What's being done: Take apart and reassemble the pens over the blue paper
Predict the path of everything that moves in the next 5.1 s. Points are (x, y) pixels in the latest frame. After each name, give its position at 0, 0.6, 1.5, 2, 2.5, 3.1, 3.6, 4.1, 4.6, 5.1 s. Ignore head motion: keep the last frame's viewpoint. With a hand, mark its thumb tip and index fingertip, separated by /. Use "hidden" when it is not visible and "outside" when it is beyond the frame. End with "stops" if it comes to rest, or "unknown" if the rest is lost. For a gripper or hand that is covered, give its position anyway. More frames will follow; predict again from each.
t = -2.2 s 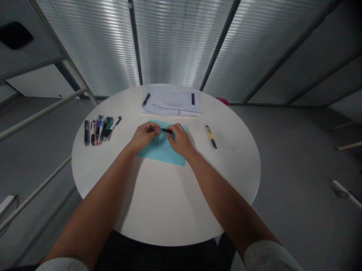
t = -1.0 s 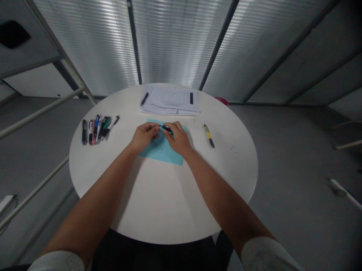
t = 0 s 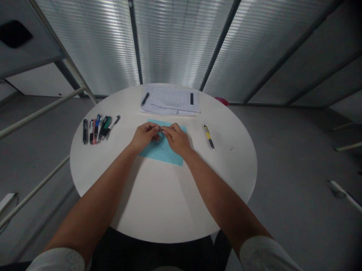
left hand: (161, 128)/(159, 129) (161, 132)/(160, 131) (163, 134)/(161, 135) stops
right hand: (165, 132)/(160, 128) (163, 134)/(162, 130) (164, 136)/(164, 137) (164, 136)/(163, 135) (163, 134)/(162, 135) (164, 135)/(165, 139) (164, 136)/(164, 135) (164, 137)/(164, 133) (164, 136)/(164, 135) (166, 139)/(169, 140)

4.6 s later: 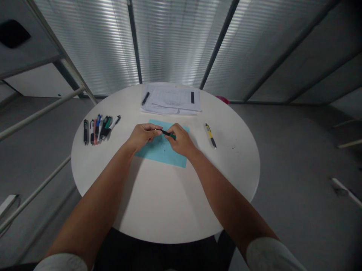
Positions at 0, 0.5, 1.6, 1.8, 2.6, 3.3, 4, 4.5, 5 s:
left hand: (162, 133)/(162, 129) (163, 135)/(163, 132) (159, 130)/(160, 124) (157, 128)/(158, 122) (160, 128)/(159, 126) (158, 125)/(157, 124) (159, 126)/(158, 125) (159, 126)/(159, 125) (160, 127)/(161, 125)

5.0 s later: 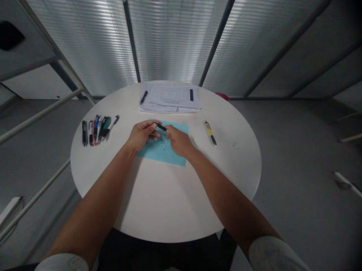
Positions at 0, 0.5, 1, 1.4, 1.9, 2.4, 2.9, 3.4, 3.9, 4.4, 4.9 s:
left hand: (158, 126)/(160, 124) (158, 125)/(159, 124) (158, 125)/(159, 123) (157, 125)/(159, 123) (157, 124)/(158, 122) (156, 123)/(157, 121) (156, 123)/(157, 121) (157, 125)/(158, 122) (156, 124)/(157, 122) (154, 121)/(155, 121) (152, 119)/(152, 119)
right hand: (169, 133)/(163, 132) (168, 131)/(165, 132) (167, 130)/(167, 134) (166, 132)/(167, 130) (167, 133)/(166, 129) (164, 134)/(166, 127) (163, 132)/(165, 128) (164, 131)/(166, 131) (166, 130)/(164, 134) (167, 131)/(165, 127) (176, 121)/(171, 120)

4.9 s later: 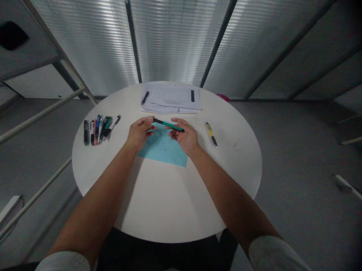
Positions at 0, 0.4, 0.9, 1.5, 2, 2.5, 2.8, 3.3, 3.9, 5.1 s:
green pen with black grip: (169, 125) (177, 124) (182, 124) (184, 125) (185, 127) (185, 129) (188, 129) (181, 132) (185, 130) (194, 123)
left hand: (153, 120)/(154, 119) (162, 133)/(162, 128) (155, 135)/(159, 133) stops
right hand: (177, 121)/(172, 120) (194, 117)/(184, 120) (202, 112)/(186, 123) (205, 112)/(190, 125) (196, 110)/(180, 122) (176, 128)/(175, 133) (178, 129)/(177, 136) (175, 132)/(174, 139) (180, 125)/(184, 114) (195, 127)/(195, 119)

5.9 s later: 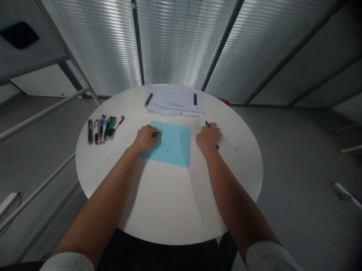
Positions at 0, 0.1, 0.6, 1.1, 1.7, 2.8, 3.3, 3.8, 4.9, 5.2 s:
green pen with black grip: (208, 126) (210, 125) (211, 126) (211, 129) (212, 134) stops
green pen with black grip: (111, 126) (111, 126) (111, 126) (111, 126) hidden hidden (113, 119) (114, 118) (168, 131) (170, 133)
left hand: (157, 135)/(160, 133) (157, 135)/(160, 133) (157, 135)/(160, 133) (156, 135)/(160, 133) (136, 126)/(134, 119) (124, 128)/(121, 123) (118, 131)/(115, 122) (119, 127)/(119, 120) (165, 134)/(164, 132) (167, 135)/(165, 133)
right hand: (205, 132)/(203, 130) (207, 131)/(204, 130) (208, 130)/(205, 128) (207, 130)/(204, 128) (187, 134)/(181, 132) (186, 134)/(181, 132) (186, 134)/(181, 132) (186, 134)/(181, 132) (183, 125)/(180, 134) (184, 123)/(183, 135)

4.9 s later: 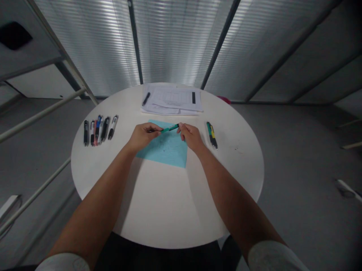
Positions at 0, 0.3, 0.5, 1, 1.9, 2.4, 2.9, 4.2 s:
green pen with black grip: (165, 130) (167, 133) (170, 127) stops
left hand: (162, 133)/(161, 131) (164, 134)/(162, 133) (158, 127)/(158, 128) (155, 126)/(154, 128) stops
right hand: (181, 124)/(178, 133) (181, 122)/(181, 134) (186, 118)/(184, 130) (187, 117)/(186, 130) (185, 119)/(187, 129) (186, 119)/(189, 129) (186, 120)/(188, 129) (186, 121)/(185, 129)

